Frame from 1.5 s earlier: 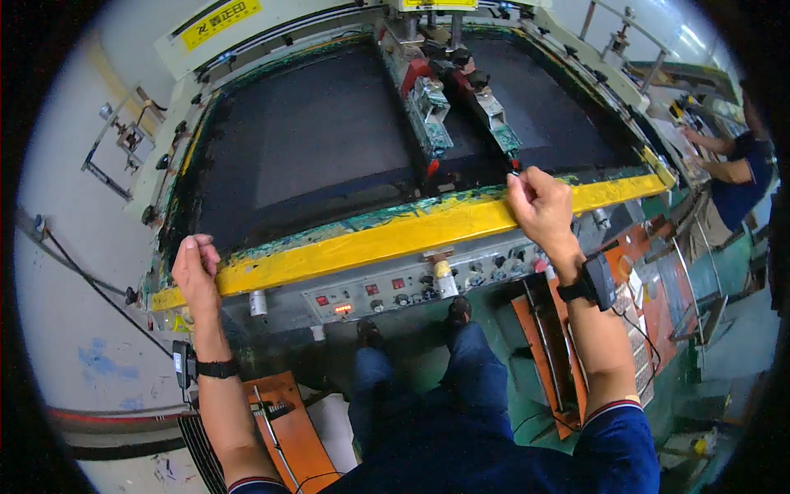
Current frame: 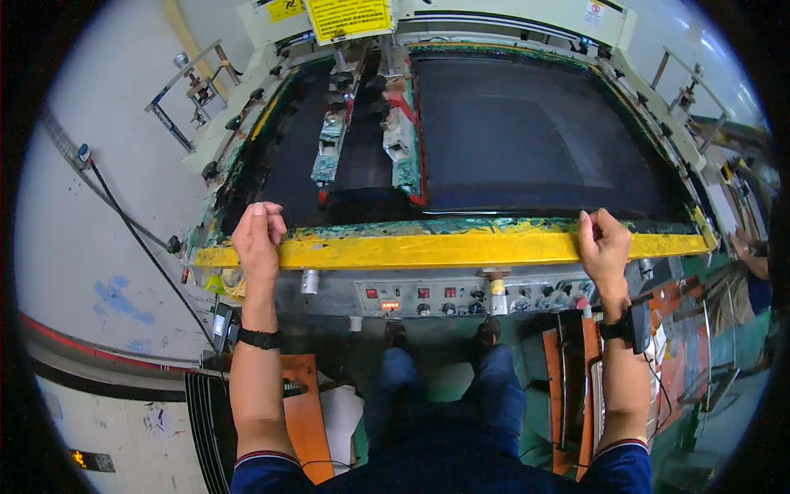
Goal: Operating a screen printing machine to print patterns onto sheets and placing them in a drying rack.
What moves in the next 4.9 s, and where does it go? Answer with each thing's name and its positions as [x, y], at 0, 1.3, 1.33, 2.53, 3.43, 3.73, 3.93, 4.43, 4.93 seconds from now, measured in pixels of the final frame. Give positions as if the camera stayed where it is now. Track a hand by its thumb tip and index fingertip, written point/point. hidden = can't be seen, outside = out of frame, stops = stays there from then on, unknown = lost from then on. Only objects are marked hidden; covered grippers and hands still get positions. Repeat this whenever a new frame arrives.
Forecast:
left hand: [258, 204]/[277, 211] [253, 198]/[273, 202] [253, 198]/[273, 202] [243, 187]/[265, 193] stops
right hand: [585, 215]/[591, 230] [590, 207]/[595, 223] [590, 207]/[596, 222] [595, 197]/[603, 215] [589, 220]/[595, 222] [571, 251]/[572, 236] [574, 255]/[572, 237] [575, 259]/[571, 236] [573, 264]/[570, 237]

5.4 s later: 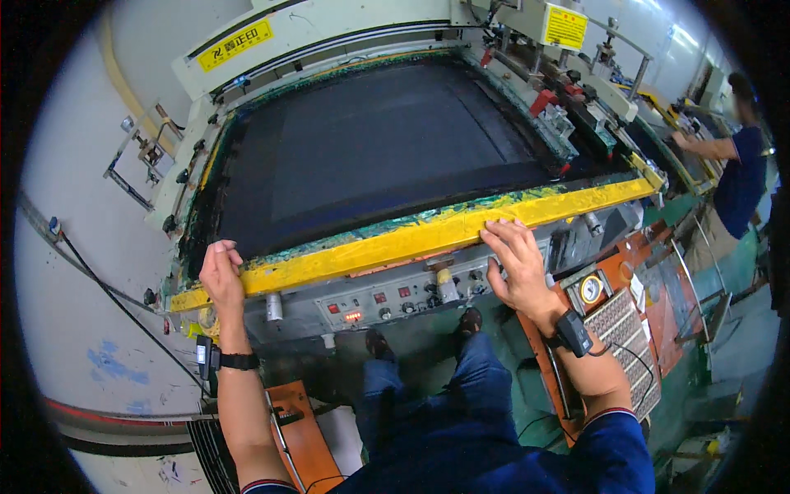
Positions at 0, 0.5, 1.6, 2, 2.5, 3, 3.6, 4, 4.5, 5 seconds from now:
glossy black and patterned printed panel: hidden hidden [381, 177] [367, 173] [379, 197] [400, 252] [385, 254] [403, 177] stops
left hand: [219, 245]/[233, 247] [229, 248]/[237, 245] [286, 201]/[286, 201] [269, 198]/[271, 195] [254, 252]/[259, 247] [252, 325]/[237, 303] [226, 314]/[233, 274] [280, 217]/[277, 201] [296, 219]/[293, 194] [302, 220]/[295, 193]
right hand: [498, 261]/[486, 234] [496, 275]/[485, 242] [524, 227]/[523, 215] [505, 155]/[504, 146] [531, 128]/[507, 130] [567, 272]/[583, 235] [577, 241]/[547, 232] [528, 150]/[522, 150] [509, 136]/[509, 135] [507, 137]/[506, 136]

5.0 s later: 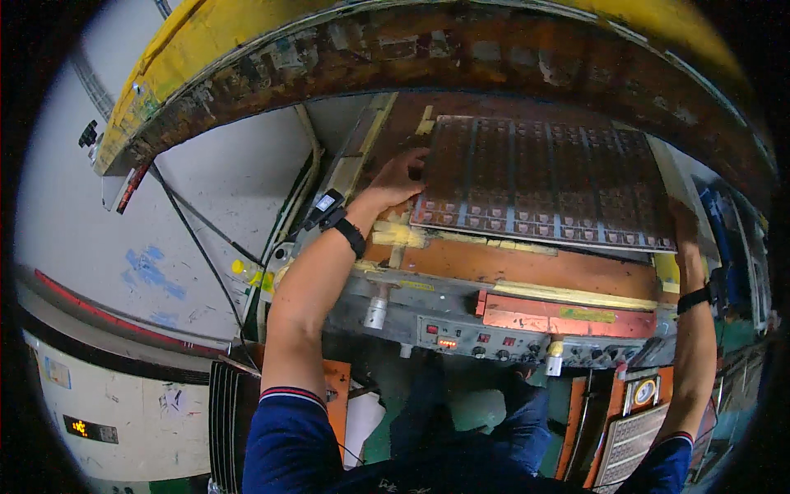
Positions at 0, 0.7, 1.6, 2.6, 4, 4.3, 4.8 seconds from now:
glossy black and patterned printed panel: [546, 180] [541, 183] [544, 182] [539, 186] [531, 194] [537, 206] [537, 206]
left hand: [423, 189]/[424, 151] [418, 192]/[421, 153] [424, 188]/[425, 151] [422, 194]/[421, 157] [412, 224]/[409, 199] [418, 226]/[417, 203] [386, 302]/[393, 283]
right hand: [669, 203]/[665, 198] [666, 205]/[660, 201] [666, 210]/[662, 206] [661, 214]/[657, 207] [647, 213]/[641, 210] [646, 232]/[646, 219] [583, 384]/[584, 373]

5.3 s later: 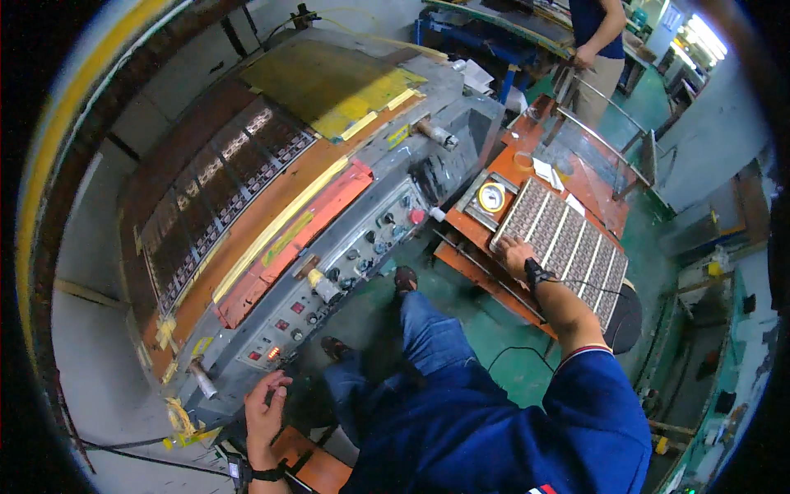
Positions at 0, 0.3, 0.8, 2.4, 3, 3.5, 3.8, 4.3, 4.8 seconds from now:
patterned panel with white stripes: [565, 253] [563, 248] [571, 242] [260, 395] [243, 403] [253, 397] [256, 397] [253, 402] [248, 403]
left hand: [282, 389]/[280, 375] [291, 385]/[287, 368] [313, 378]/[313, 361] [234, 447]/[241, 431] [237, 438]/[245, 423] [241, 442]/[248, 426] [244, 442]/[251, 426] stops
right hand: [505, 258]/[499, 244] [498, 253]/[489, 237] [497, 255]/[489, 242] [463, 273]/[439, 258] [438, 294]/[434, 257] [448, 283]/[440, 263] [450, 283]/[443, 266] [451, 280]/[444, 267] [450, 274]/[443, 260]

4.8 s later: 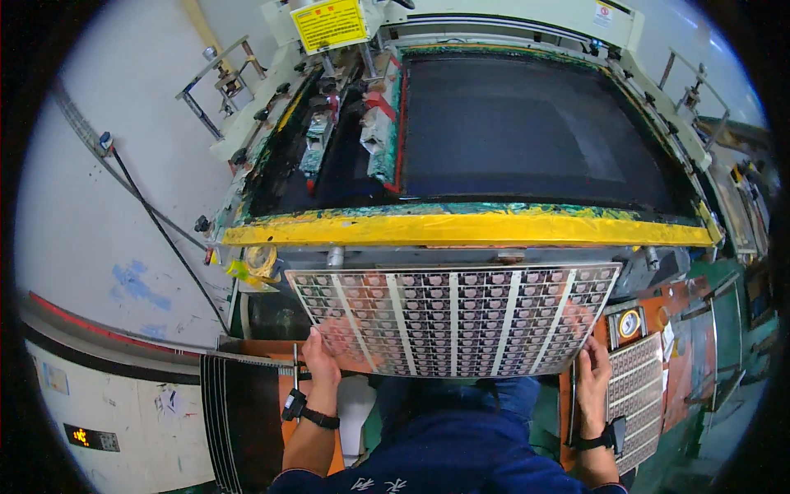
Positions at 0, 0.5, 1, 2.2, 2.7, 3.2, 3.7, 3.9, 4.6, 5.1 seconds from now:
patterned panel with white stripes: [453, 322] [452, 311] [457, 308] [448, 316] [447, 319] [443, 319] [445, 324] [444, 326] [447, 328] [434, 340]
left hand: [310, 329]/[328, 323] [305, 327]/[320, 320] [301, 323]/[320, 317] [297, 319]/[316, 312] [302, 310]/[320, 304] [296, 316]/[315, 310] [294, 322]/[311, 316] [294, 323]/[313, 319] [284, 327]/[304, 324] [281, 334]/[302, 330]
right hand: [585, 353]/[587, 340] [584, 345]/[586, 331] [590, 348]/[590, 337] [660, 240]/[650, 251] [706, 277]/[656, 248] [625, 306]/[615, 311] [580, 369]/[580, 355] [574, 373]/[573, 364] [569, 382]/[568, 368] [563, 390]/[563, 379]

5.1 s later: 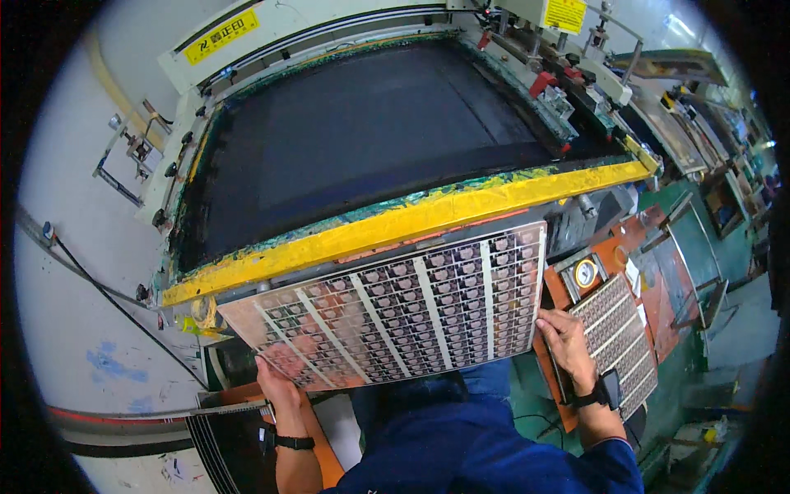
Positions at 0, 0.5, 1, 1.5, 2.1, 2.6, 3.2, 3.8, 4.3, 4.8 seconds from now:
glossy black and patterned printed panel: hidden hidden [331, 186] [331, 186] [343, 186] [290, 230] [207, 312] stops
patterned panel with white stripes: [397, 315] [396, 318] [442, 262] [632, 170] [622, 177] [583, 177] [380, 160] [388, 171] stops
left hand: [254, 358]/[273, 349] [264, 361]/[281, 353] [311, 270]/[324, 267] [266, 217]/[269, 215] [275, 204]/[274, 205] [210, 297]/[212, 291] [175, 413]/[176, 409] stops
right hand: [541, 323]/[537, 313] [533, 328]/[532, 318] [614, 295]/[613, 284] [706, 262]/[705, 252] [681, 244]/[684, 236] [661, 244]/[658, 231] [488, 135]/[479, 135] [491, 140]/[486, 141] [489, 145]/[487, 144] [483, 149]/[481, 149]

